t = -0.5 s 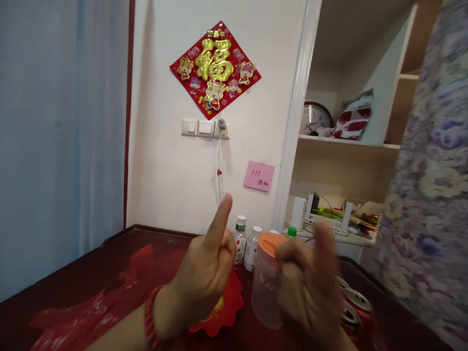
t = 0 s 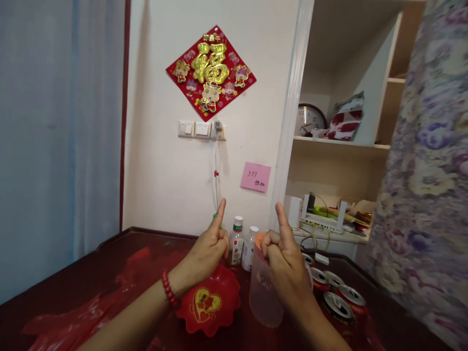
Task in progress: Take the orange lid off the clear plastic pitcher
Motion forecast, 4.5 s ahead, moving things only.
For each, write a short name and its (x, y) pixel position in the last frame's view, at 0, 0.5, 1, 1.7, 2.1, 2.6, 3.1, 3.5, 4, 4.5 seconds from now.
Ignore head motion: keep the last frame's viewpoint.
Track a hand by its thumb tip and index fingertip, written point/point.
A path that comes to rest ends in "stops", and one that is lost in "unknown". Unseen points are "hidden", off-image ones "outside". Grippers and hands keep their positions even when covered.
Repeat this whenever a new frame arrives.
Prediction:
clear plastic pitcher: (265, 286) (265, 286) (265, 286) (276, 285) (280, 289) (285, 295) (283, 295) (236, 254) (217, 274) (215, 279)
round orange pitcher lid: (261, 241) (261, 241) (261, 241) (295, 244) (300, 247) (304, 249) (288, 240) (238, 217) (224, 233) (221, 239)
left hand: (225, 244)/(220, 201) (228, 248)/(225, 206) (235, 283)/(235, 252) (259, 330)/(263, 300) (294, 346)/(286, 297) (311, 329)/(300, 301) (270, 264)/(269, 278) (225, 229)/(211, 248) (209, 243)/(202, 254) (203, 250)/(199, 259)
right hand: (266, 243)/(278, 205) (273, 244)/(282, 206) (313, 250)/(310, 241) (302, 280)/(295, 287) (304, 290)/(296, 306) (308, 298)/(297, 298) (316, 297)/(303, 295) (321, 296)/(308, 296) (312, 295)/(300, 297) (289, 290)/(278, 296)

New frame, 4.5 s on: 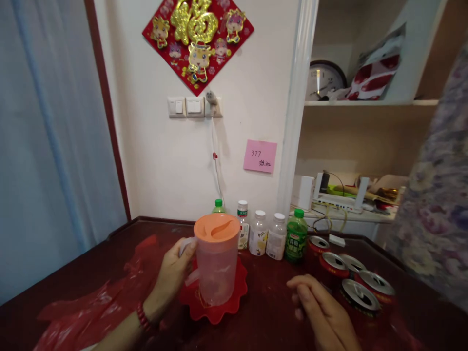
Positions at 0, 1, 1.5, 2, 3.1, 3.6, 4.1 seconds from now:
clear plastic pitcher: (217, 267) (203, 269) (200, 275) (206, 277) (210, 277) stops
round orange pitcher lid: (217, 228) (178, 238) (191, 236) (194, 244) (209, 238) stops
left hand: (197, 241)/(196, 249) (197, 252)/(198, 273) (193, 270)/(201, 226) (213, 295)/(209, 228) (220, 288)/(210, 226) stops
right hand: (298, 285)/(285, 290) (218, 230)/(223, 237) (206, 228)/(213, 235) (209, 238)/(216, 242) (220, 229)/(223, 236) (216, 231)/(219, 235) (217, 227)/(219, 232)

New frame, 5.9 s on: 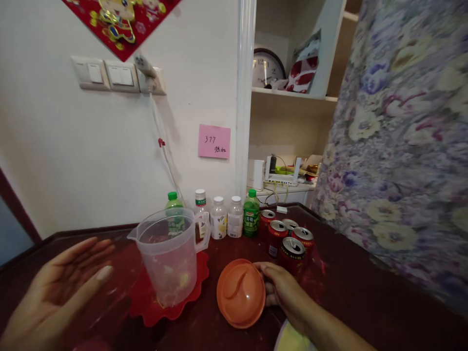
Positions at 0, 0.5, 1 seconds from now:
right hand: (257, 267)/(249, 270) (303, 260)/(303, 264) (313, 267)/(307, 260)

